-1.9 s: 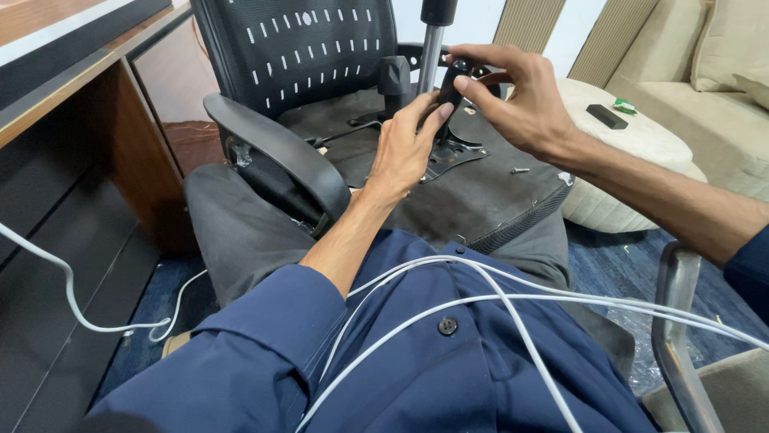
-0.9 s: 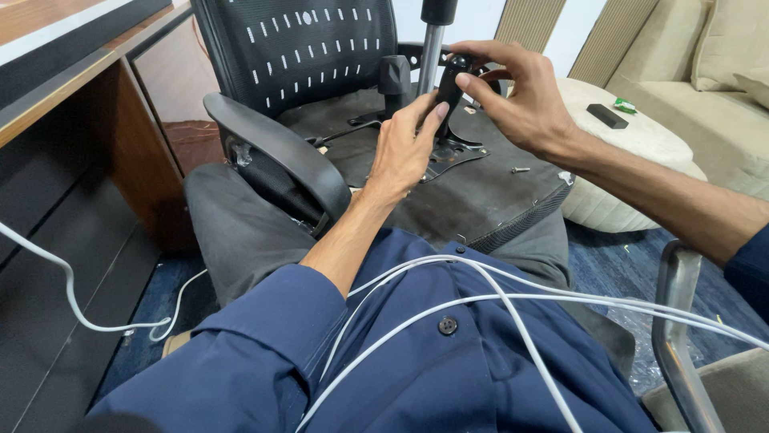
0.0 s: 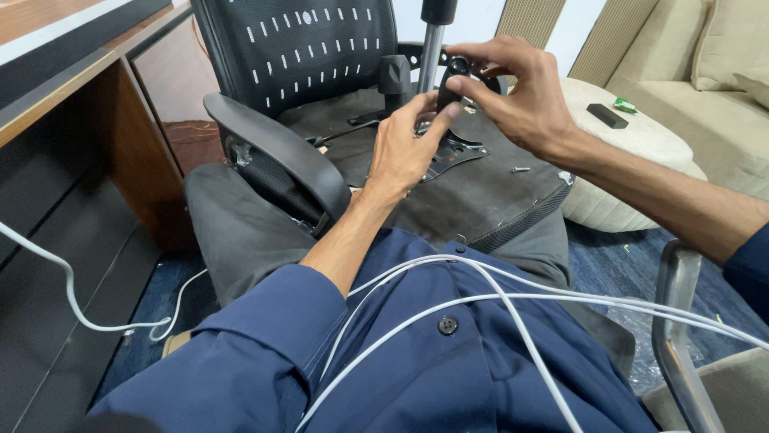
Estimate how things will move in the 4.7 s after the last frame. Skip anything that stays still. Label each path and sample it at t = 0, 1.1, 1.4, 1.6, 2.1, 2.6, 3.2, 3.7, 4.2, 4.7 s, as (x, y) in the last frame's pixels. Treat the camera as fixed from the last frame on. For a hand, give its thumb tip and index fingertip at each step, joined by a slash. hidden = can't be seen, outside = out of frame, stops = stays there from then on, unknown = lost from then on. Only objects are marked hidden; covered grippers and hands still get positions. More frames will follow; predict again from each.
left hand: (460, 104)/(441, 91) (448, 108)/(444, 96) (457, 120)/(435, 104) (447, 109)/(442, 95) stops
right hand: (455, 84)/(450, 52) (456, 76)/(448, 44) (452, 94)/(448, 68) (455, 77)/(447, 44) (459, 78)/(452, 45) (458, 75)/(452, 43) (456, 76)/(445, 48) stops

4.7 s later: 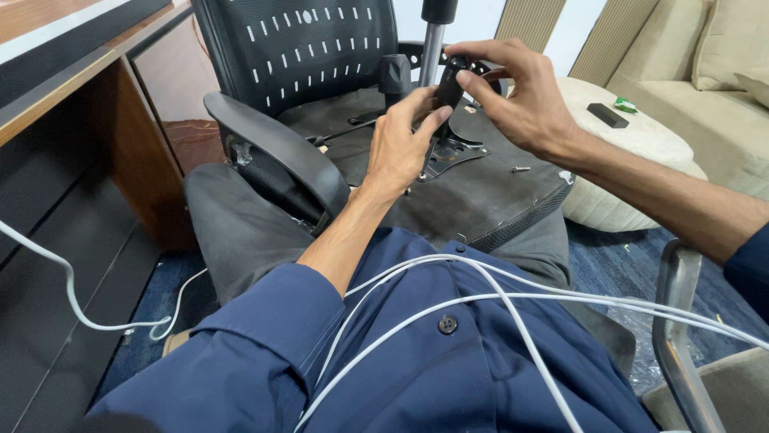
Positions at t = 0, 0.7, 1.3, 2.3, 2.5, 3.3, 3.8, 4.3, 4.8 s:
left hand: (450, 106)/(442, 84) (452, 122)/(435, 104) (460, 122)/(434, 104) (462, 118)/(434, 104) (450, 103)/(443, 93) (456, 109)/(437, 93) (462, 111)/(442, 90) (463, 112)/(453, 93) (465, 111)/(454, 91)
right hand: (457, 76)/(447, 50) (453, 90)/(449, 65) (449, 93)/(445, 65) (447, 95)/(442, 67) (456, 85)/(445, 50) (449, 93)/(444, 55) stops

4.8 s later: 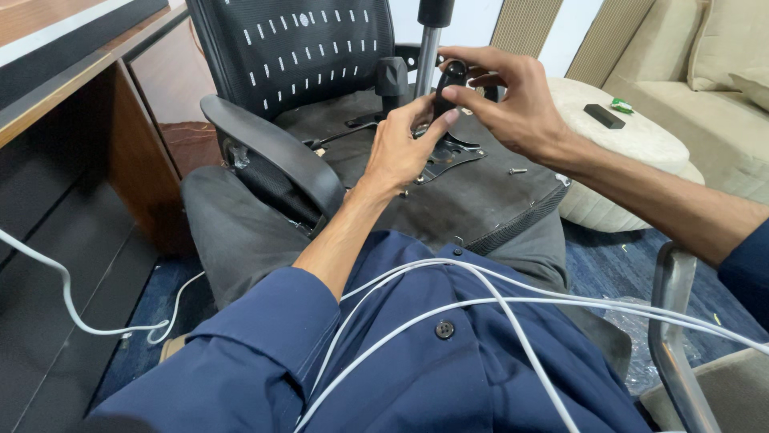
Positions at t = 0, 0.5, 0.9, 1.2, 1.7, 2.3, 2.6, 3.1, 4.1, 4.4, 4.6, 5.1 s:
left hand: (462, 111)/(451, 91) (453, 111)/(447, 99) (456, 123)/(437, 105) (453, 122)/(431, 112) (456, 120)/(442, 105) (459, 132)/(435, 118) (462, 114)/(451, 96) (460, 108)/(450, 94) (461, 113)/(452, 101) (464, 119)/(449, 100) (461, 113)/(446, 101) (426, 173)/(411, 145)
right hand: (448, 94)/(440, 51) (446, 91)/(439, 50) (445, 99)/(441, 69) (447, 98)/(440, 62) (456, 96)/(451, 66) (454, 111)/(449, 80) (461, 99)/(445, 58) (464, 88)/(454, 53) (457, 100)/(446, 61) (452, 111)/(449, 66) (453, 104)/(443, 59) (469, 81)/(472, 34)

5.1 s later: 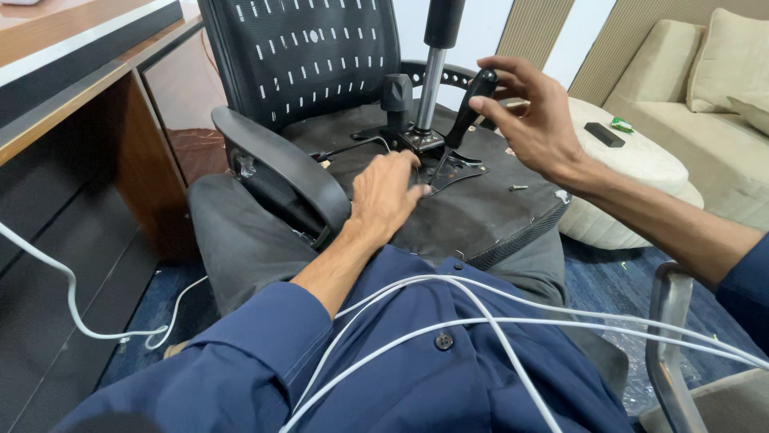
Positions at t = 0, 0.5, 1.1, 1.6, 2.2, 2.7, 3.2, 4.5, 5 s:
black-handled screwdriver: (458, 131) (467, 129) (480, 131) (482, 129) (484, 131) (467, 135) (451, 137) (457, 149) (458, 152)
silver screw: (518, 188) (518, 188) (518, 188) (518, 188) (518, 188) (518, 188) (367, 219) (432, 250) (429, 246)
left hand: (430, 188)/(417, 161) (424, 208)/(412, 178) (368, 199)/(362, 174) (349, 160)/(338, 151) (414, 228)/(402, 198) (317, 202)/(323, 180) (364, 214)/(354, 201) (427, 249)/(427, 229) (429, 254)/(430, 241)
right hand: (475, 103)/(479, 59) (483, 97)/(490, 60) (493, 87)/(502, 57) (497, 80)/(504, 52) (495, 83)/(503, 53) (474, 91)/(478, 59) (450, 126)/(457, 67) (463, 121)/(473, 56) (477, 124)/(482, 52)

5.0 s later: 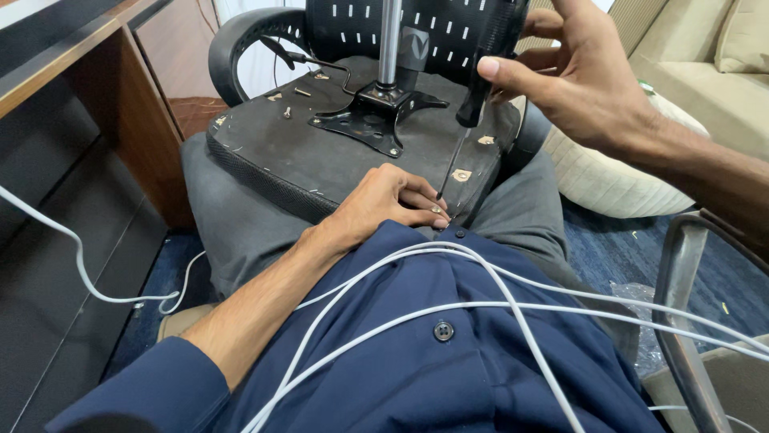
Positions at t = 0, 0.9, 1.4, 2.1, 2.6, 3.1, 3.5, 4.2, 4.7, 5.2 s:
silver screw: (437, 212) (436, 218) (434, 215) (452, 187) (449, 194) (449, 194) (450, 196) (449, 197) (444, 196) (452, 194)
left hand: (438, 220)/(439, 207) (447, 215)/(451, 207) (448, 226)/(439, 211) (461, 200)/(449, 184) (481, 128)/(470, 100) (480, 131)/(476, 103) (450, 195)/(458, 176) (483, 136)/(472, 105) (488, 141)/(475, 103) (482, 141)/(485, 119)
right hand: (496, 71)/outside (498, 60)/outside (480, 65)/outside (490, 42)/(493, 15) (473, 56)/(493, 28) (484, 59)/(474, 33) (474, 65)/(481, 35) (477, 72)/(488, 55) (483, 79)/(485, 53) (493, 85)/(478, 39)

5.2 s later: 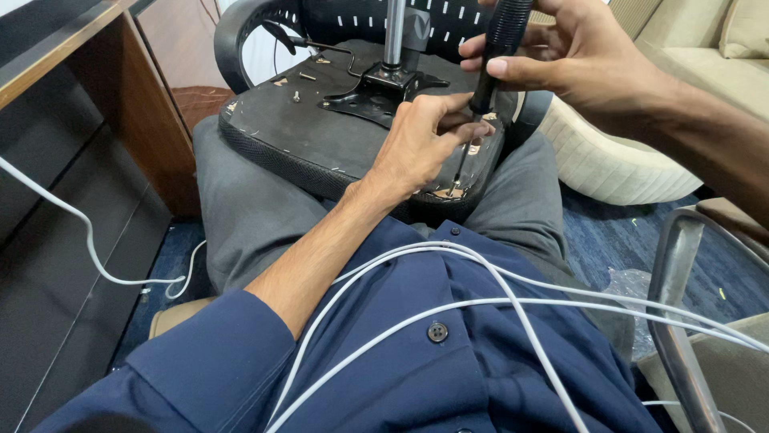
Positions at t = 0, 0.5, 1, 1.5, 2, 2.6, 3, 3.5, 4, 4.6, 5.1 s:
left hand: (487, 129)/(490, 105) (498, 94)/(492, 67) (508, 96)/(486, 77) (507, 100)/(478, 76) (500, 105)/(494, 83) (489, 105)/(483, 86) (501, 108)/(483, 88) (505, 109)/(473, 82) (517, 105)/(483, 71) (518, 121)/(476, 87) (513, 112)/(484, 84)
right hand: (498, 69)/(483, 19) (497, 58)/(491, 11) (488, 82)/(496, 39) (499, 73)/(487, 32) (519, 60)/(498, 5) (509, 62)/(495, 3) (497, 81)/(499, 39) (495, 76)/(500, 32) (504, 73)/(502, 16) (500, 77)/(501, 31) (510, 65)/(502, 6)

